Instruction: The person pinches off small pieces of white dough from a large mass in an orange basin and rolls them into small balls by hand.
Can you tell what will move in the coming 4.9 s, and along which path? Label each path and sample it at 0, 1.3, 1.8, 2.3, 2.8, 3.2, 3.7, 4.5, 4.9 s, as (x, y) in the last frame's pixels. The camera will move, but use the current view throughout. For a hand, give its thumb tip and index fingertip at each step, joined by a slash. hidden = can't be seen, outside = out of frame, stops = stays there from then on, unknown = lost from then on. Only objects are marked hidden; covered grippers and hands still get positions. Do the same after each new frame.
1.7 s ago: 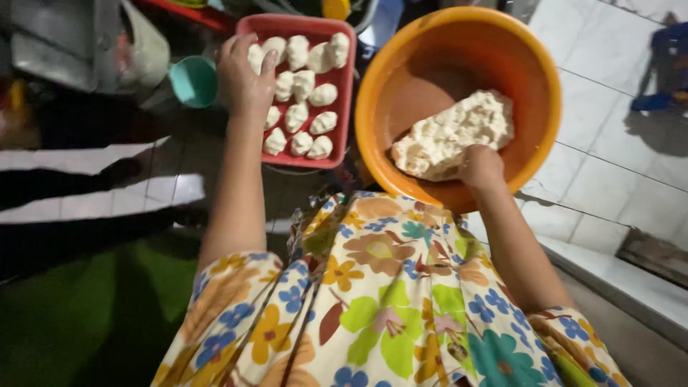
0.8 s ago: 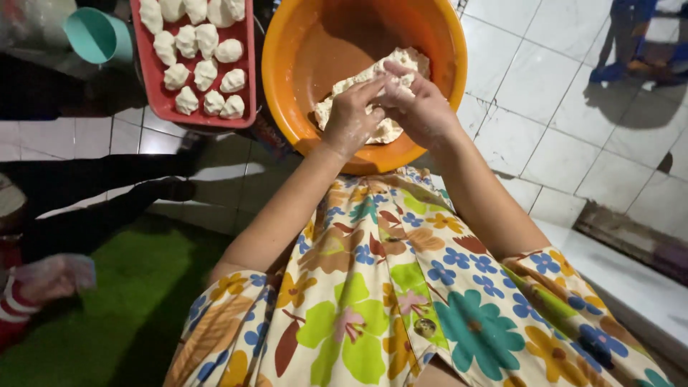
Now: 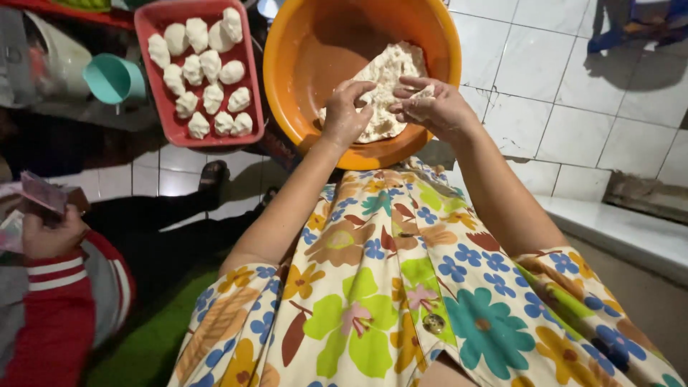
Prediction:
large white dough mass: (381, 91) (381, 91) (381, 91) (400, 97) (402, 95) (398, 88) (398, 88) (382, 103) (375, 102)
small white dough ball: (423, 95) (379, 68) (378, 56) (328, 63) (340, 61) (368, 75) (340, 86) (195, 60) (156, 27)
left hand: (369, 105)/(374, 82) (364, 60)/(376, 50) (367, 63)/(365, 49) (309, 28)/(322, 60) (332, 55)/(344, 44) (366, 50)/(376, 77) (352, 62)/(357, 80) (232, 72)/(204, 49) (221, 57)/(199, 31)
right hand: (411, 100)/(405, 84) (380, 108)/(387, 86) (404, 91)/(403, 84) (389, 153)/(406, 119) (397, 131)/(406, 119) (377, 90)/(382, 73) (417, 88)/(415, 82) (423, 82)/(424, 62) (418, 67)/(418, 69)

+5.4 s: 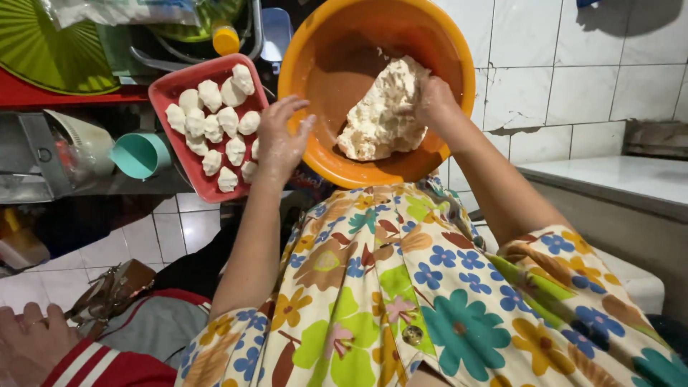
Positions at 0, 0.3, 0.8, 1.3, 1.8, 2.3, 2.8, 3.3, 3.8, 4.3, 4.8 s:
large white dough mass: (384, 111) (394, 111) (394, 111) (388, 105) (392, 117) (392, 117) (392, 117) (384, 110) (392, 85) (394, 96) (398, 94)
small white dough ball: hidden (408, 110) (418, 96) (444, 102) (397, 86) (374, 103) (349, 115) (329, 111) (337, 75) (331, 89) (333, 85)
left hand: (310, 120)/(304, 105) (382, 130)/(379, 89) (406, 111)/(405, 89) (376, 143)/(387, 133) (408, 113)/(402, 60) (382, 113)/(385, 88) (347, 73)/(351, 100) (331, 93)/(335, 86) (329, 55)/(339, 62) (337, 106)/(330, 84) (366, 106)/(360, 89)
right hand: (405, 103)/(421, 96) (400, 111)/(399, 117) (406, 90)/(404, 87) (431, 87)/(432, 80) (413, 83)/(398, 80) (416, 86)/(411, 79) (413, 132)/(409, 127) (387, 139)/(389, 136) (400, 129)/(409, 113) (396, 140)/(403, 126) (416, 88)/(420, 78)

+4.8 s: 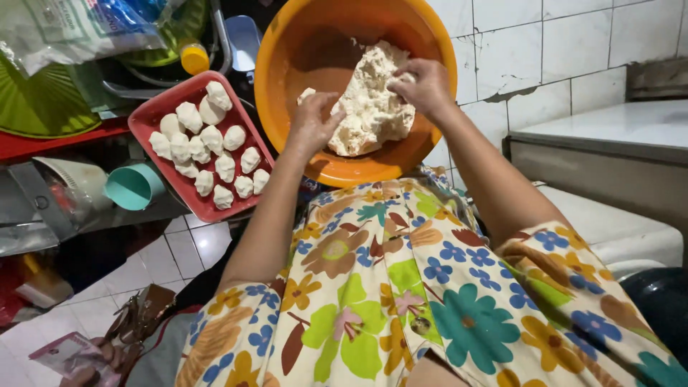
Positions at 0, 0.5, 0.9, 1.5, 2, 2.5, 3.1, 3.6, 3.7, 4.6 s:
large white dough mass: (373, 101) (374, 102) (372, 104) (379, 92) (376, 111) (371, 105) (367, 120) stops
small white dough ball: hidden hidden (424, 96) (338, 100) (314, 87) (309, 82) stops
small white dough ball: hidden hidden hidden hidden hidden hidden (414, 107) (379, 104) (369, 95) (305, 122)
left hand: (344, 115)/(336, 97) (341, 130)/(334, 114) (356, 121)/(351, 105) (354, 83)/(357, 89) (324, 99)/(305, 69) (317, 104)/(302, 62) (367, 112)/(360, 90) (369, 120)/(367, 83) (370, 116)/(355, 89) (309, 92)/(315, 99)
right hand: (395, 87)/(398, 76) (392, 98)/(370, 82) (408, 86)/(405, 79) (390, 88)/(367, 114) (384, 93)/(371, 52) (392, 86)/(393, 92) (398, 84)/(398, 96) (389, 85)/(385, 65) (389, 76)/(379, 78) (396, 121)/(393, 111)

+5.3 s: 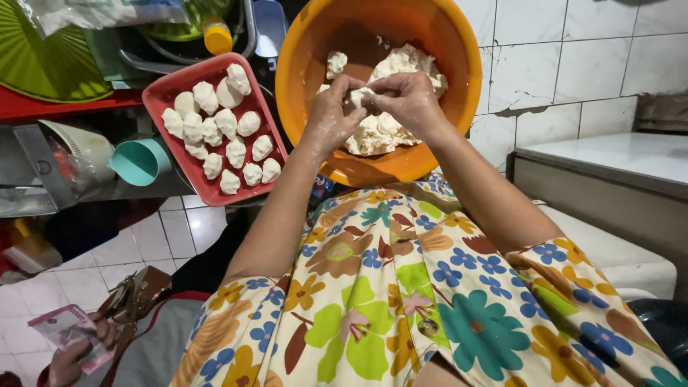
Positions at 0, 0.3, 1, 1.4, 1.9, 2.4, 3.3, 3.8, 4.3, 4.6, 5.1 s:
large white dough mass: (392, 103) (392, 103) (391, 83) (396, 80) (392, 82) (386, 86) stops
small white dough ball: (337, 65) (337, 65) hidden hidden (329, 68) (329, 71) (330, 78) (322, 89) stops
small white dough ball: (361, 98) (327, 100) (355, 28) (350, 38) (344, 32) (344, 32) (329, 65) (319, 73) stops
small white dough ball: hidden hidden hidden hidden (407, 105) (426, 92) (434, 96) (400, 66) (382, 77) (348, 67) (377, 71)
left hand: (370, 111)/(361, 89) (339, 94)/(334, 84) (352, 43)/(351, 23) (336, 50)/(336, 37) (330, 106)/(329, 64) (334, 75)/(336, 64) (327, 64)/(329, 60) (404, 98)/(403, 42) (387, 92)/(385, 66) (368, 77)/(364, 56) (390, 82)/(379, 60)
right hand: (366, 96)/(365, 90) (402, 90)/(398, 94) (379, 126)/(382, 103) (383, 125)/(384, 104) (394, 115)/(405, 101) (408, 93)/(414, 104) (414, 96)/(412, 103) (408, 80)/(407, 52) (410, 76)/(405, 71) (412, 83)/(410, 80) (413, 80)/(408, 76)

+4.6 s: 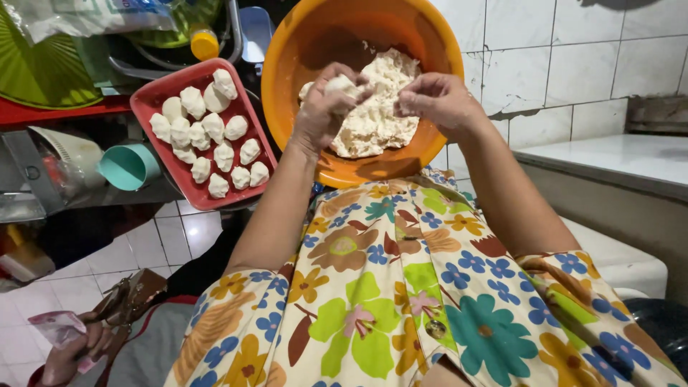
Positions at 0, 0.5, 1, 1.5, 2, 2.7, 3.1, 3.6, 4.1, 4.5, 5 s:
small white dough ball: (341, 88) (369, 90) (381, 99) (353, 49) (327, 67) stops
small white dough ball: hidden hidden hidden hidden hidden (420, 113) (415, 114) (403, 106) (427, 106) (415, 110) (335, 96)
left hand: (361, 96)/(356, 75) (382, 99)/(371, 78) (388, 108)/(382, 88) (367, 46)/(354, 43) (325, 75)/(327, 64) (335, 107)/(327, 86) (382, 126)/(376, 99) (387, 129)/(393, 104) (373, 147)/(379, 144) (396, 120)/(387, 95) (336, 62)/(339, 76)
right hand: (404, 100)/(402, 97) (405, 97)/(400, 93) (402, 97)/(402, 96) (428, 103)/(418, 90) (421, 109)/(416, 83) (413, 106)/(418, 111) (407, 89)/(407, 89) (392, 115)/(389, 93) (416, 106)/(416, 88) (423, 75)/(408, 100) (410, 107)/(410, 102)

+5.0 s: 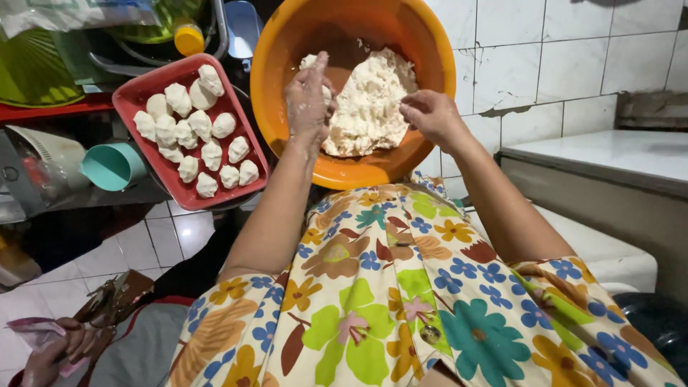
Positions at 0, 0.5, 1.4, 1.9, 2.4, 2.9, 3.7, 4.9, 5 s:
large white dough mass: (371, 104) (365, 112) (384, 84) (386, 82) (384, 96) (377, 128) (356, 137) (359, 143) (359, 143)
small white dough ball: (325, 96) (347, 40) (347, 45) stops
left hand: (325, 61)/(329, 76) (350, 56)/(349, 31) (368, 41)/(368, 24) (379, 33)/(380, 33) (351, 131)/(360, 120) (332, 132)/(334, 124) (361, 166)/(360, 119) (372, 165)/(372, 124) (375, 162)/(370, 127)
right hand: (401, 107)/(402, 102) (378, 105)/(386, 55) (415, 96)/(415, 83) (418, 102)/(416, 100) (401, 85)/(407, 48) (400, 115)/(408, 83) (375, 175)/(379, 108) (414, 133)/(405, 135) (411, 120)/(407, 124)

